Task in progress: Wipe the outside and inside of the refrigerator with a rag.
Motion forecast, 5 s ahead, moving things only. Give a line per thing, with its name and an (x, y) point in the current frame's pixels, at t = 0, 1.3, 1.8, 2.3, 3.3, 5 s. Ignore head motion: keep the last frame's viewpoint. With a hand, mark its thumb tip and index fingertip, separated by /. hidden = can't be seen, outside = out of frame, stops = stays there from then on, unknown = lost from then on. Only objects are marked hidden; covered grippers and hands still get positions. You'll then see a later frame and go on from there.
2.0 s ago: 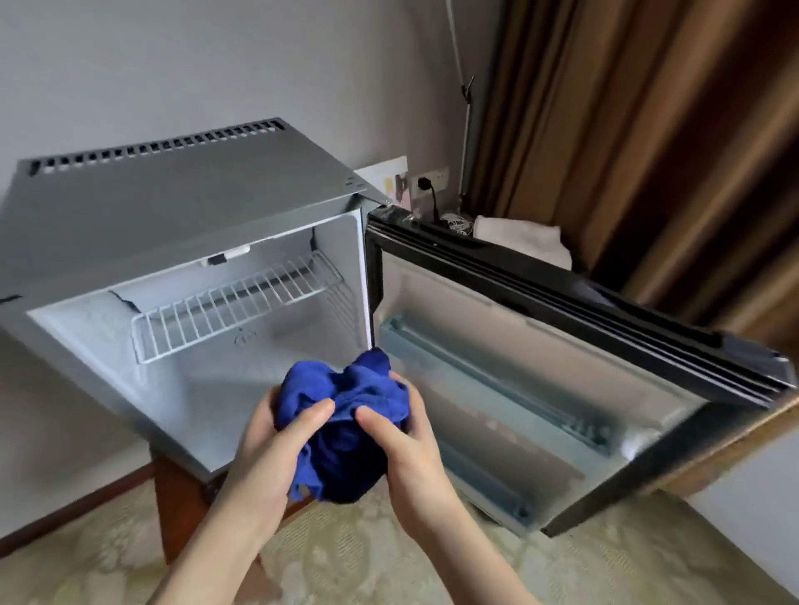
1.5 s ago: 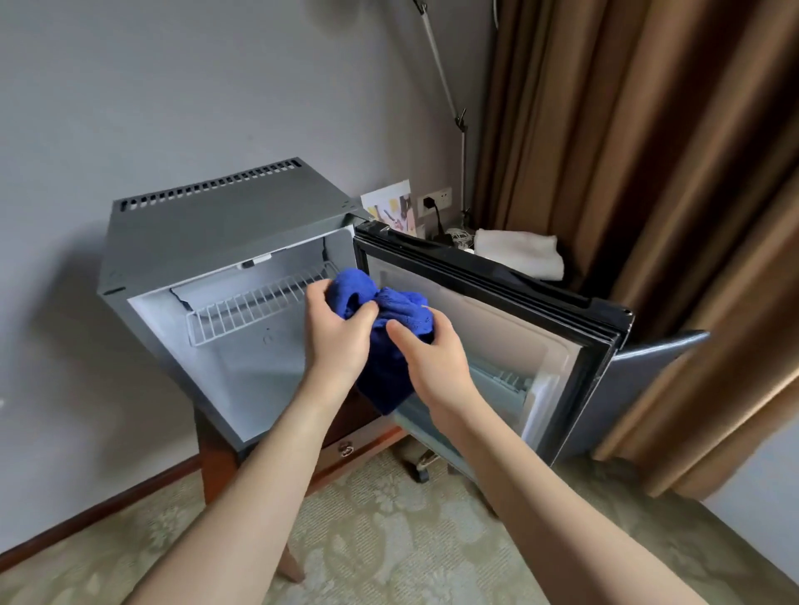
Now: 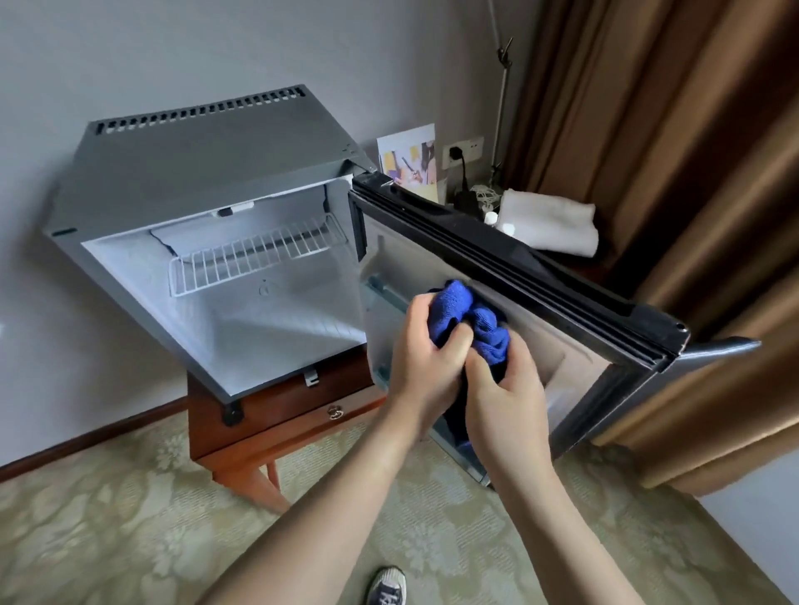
blue rag: (469, 334) (382, 350) (378, 342) (440, 380) (426, 382) (497, 526)
mini fridge door: (512, 331) (494, 327) (504, 320) (504, 315) (518, 320) hidden
left hand: (464, 330)/(459, 310) (357, 330)/(357, 326) (354, 325)/(354, 324) (411, 356)/(439, 346) (402, 351)/(408, 361) (460, 500)/(447, 469)
right hand: (473, 352)/(472, 327) (453, 386)/(466, 358) (473, 390)/(485, 353) (522, 415)/(517, 372) (515, 408)/(515, 368) unknown

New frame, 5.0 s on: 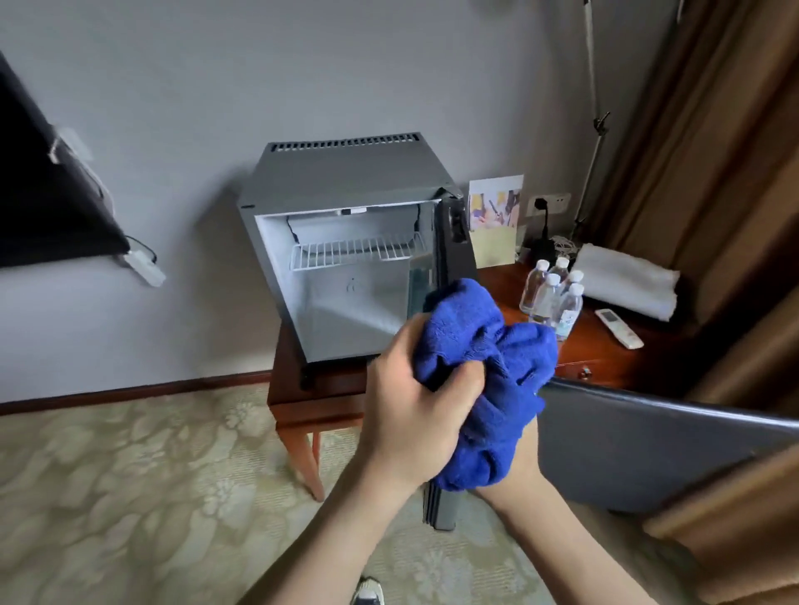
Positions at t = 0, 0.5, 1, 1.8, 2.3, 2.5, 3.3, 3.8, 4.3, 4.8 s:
blue rag: (487, 380) (350, 312) (285, 247) (346, 226) (319, 257) (149, 302) outside outside outside outside
mini fridge door: hidden hidden (389, 275) (372, 279) (372, 279) (372, 279) hidden hidden hidden hidden
left hand: (468, 359)/(464, 343) (332, 293)/(324, 299) (263, 242)/(263, 234) (325, 204)/(321, 189) (296, 248)/(280, 252) (127, 306)/(14, 253) unknown

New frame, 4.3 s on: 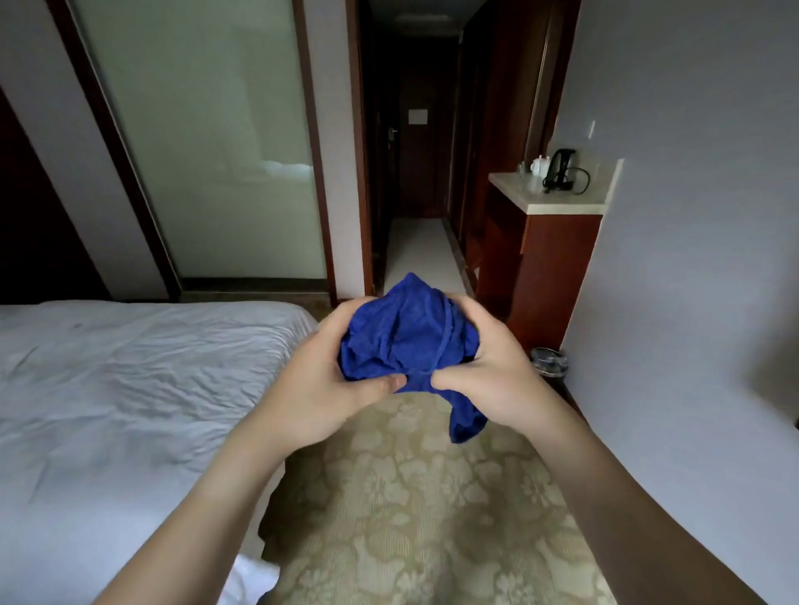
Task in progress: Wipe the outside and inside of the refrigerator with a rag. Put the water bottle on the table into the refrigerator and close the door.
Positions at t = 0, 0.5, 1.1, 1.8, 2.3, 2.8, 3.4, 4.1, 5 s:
blue rag: (409, 341) (419, 207) (423, 165) (421, 148) (460, 146) (517, 157) (529, 175) (531, 175) hidden
left hand: (407, 378)/(394, 301) (414, 223)/(409, 190) (422, 171)/(416, 155) (418, 152)/(418, 142) (458, 147)/(459, 139) (510, 159)/(518, 149) (529, 172)/(540, 172) (534, 171)/(541, 172) (430, 158)/(433, 162)
right hand: (437, 378)/(422, 301) (423, 227)/(430, 198) (426, 174)/(427, 159) (423, 154)/(426, 142) (461, 151)/(466, 143) (514, 163)/(523, 158) (524, 176)/(538, 171) (529, 172)/(542, 172) (431, 165)/(426, 161)

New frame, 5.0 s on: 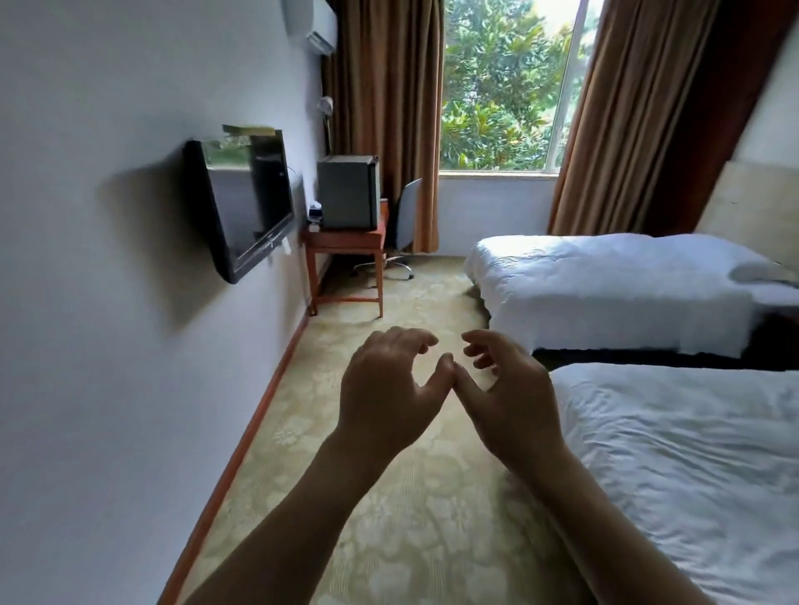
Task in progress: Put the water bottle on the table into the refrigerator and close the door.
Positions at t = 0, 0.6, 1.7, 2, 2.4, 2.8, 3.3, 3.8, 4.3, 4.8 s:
left hand: (450, 355)/(436, 340) (419, 209)/(414, 207) (444, 166)/(440, 166) (438, 157)/(435, 157) (440, 157)/(437, 157) (441, 150)/(438, 150) (425, 154)/(422, 154) (419, 153)/(416, 153) (402, 160)/(399, 160) (379, 178)/(374, 176)
right hand: (443, 366)/(462, 338) (417, 219)/(429, 208) (442, 169)/(448, 164) (437, 161)/(443, 156) (439, 159)/(443, 155) (440, 153)/(443, 148) (425, 155)/(426, 153) (419, 155)/(420, 152) (403, 159)/(401, 158) (381, 182)/(379, 179)

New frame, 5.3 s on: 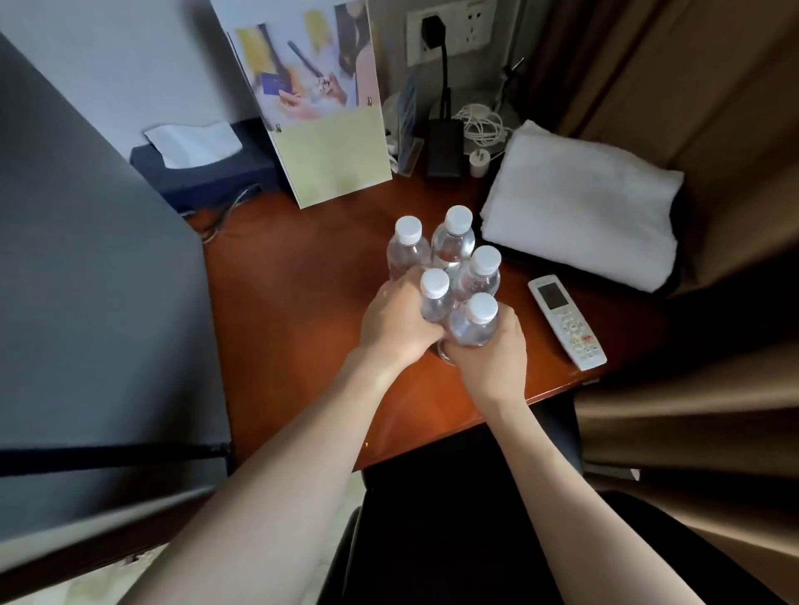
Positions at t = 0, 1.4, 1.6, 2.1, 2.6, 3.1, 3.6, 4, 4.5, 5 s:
mini fridge door: (100, 499) (100, 499) (100, 499) (100, 499) (100, 499) outside outside hidden hidden hidden

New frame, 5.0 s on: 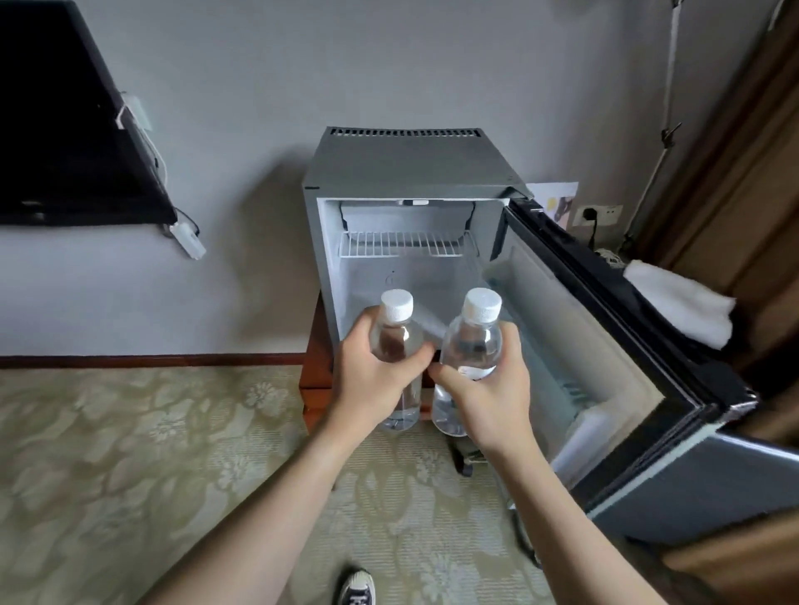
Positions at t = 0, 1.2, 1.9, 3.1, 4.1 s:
water bottle with grey and red label: (397, 362) (368, 306) (361, 276) (395, 242) hidden
water bottle with white and teal label: (468, 362) (396, 301) (385, 278) (413, 246) hidden
left hand: (431, 347)/(410, 326) (382, 314)/(368, 305) (372, 294)/(351, 288) (542, 296)/(539, 282) outside
right hand: (432, 372)/(465, 345) (381, 314)/(397, 295) (378, 298)/(391, 286) (536, 301)/(569, 277) outside

